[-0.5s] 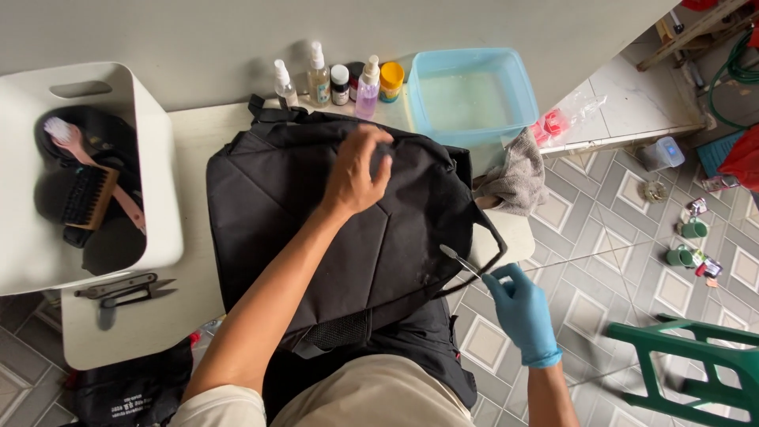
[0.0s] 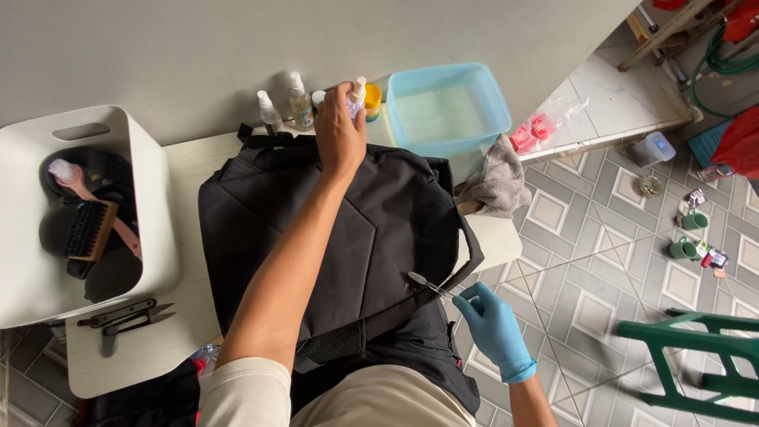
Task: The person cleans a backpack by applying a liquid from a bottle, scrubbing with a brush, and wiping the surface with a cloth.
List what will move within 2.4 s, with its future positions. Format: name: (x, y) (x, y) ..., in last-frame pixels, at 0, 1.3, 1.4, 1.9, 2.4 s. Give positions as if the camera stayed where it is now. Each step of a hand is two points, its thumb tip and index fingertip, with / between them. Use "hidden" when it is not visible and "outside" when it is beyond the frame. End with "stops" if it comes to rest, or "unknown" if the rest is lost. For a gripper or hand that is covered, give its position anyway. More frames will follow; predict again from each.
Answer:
purple spray bottle: (356, 101) hidden hidden (424, 216) (385, 222)
toothbrush with clear handle: (436, 288) (467, 266) (466, 265) (465, 263) (449, 261)
left hand: (364, 110)/(350, 86) (412, 237)/(436, 217) (415, 245)/(437, 227) (423, 219)/(442, 198) (392, 227)/(404, 202)
right hand: (456, 301)/(463, 309) (480, 291)/(477, 276) (479, 291)/(476, 276) (473, 289)/(468, 279) (461, 274)/(454, 266)

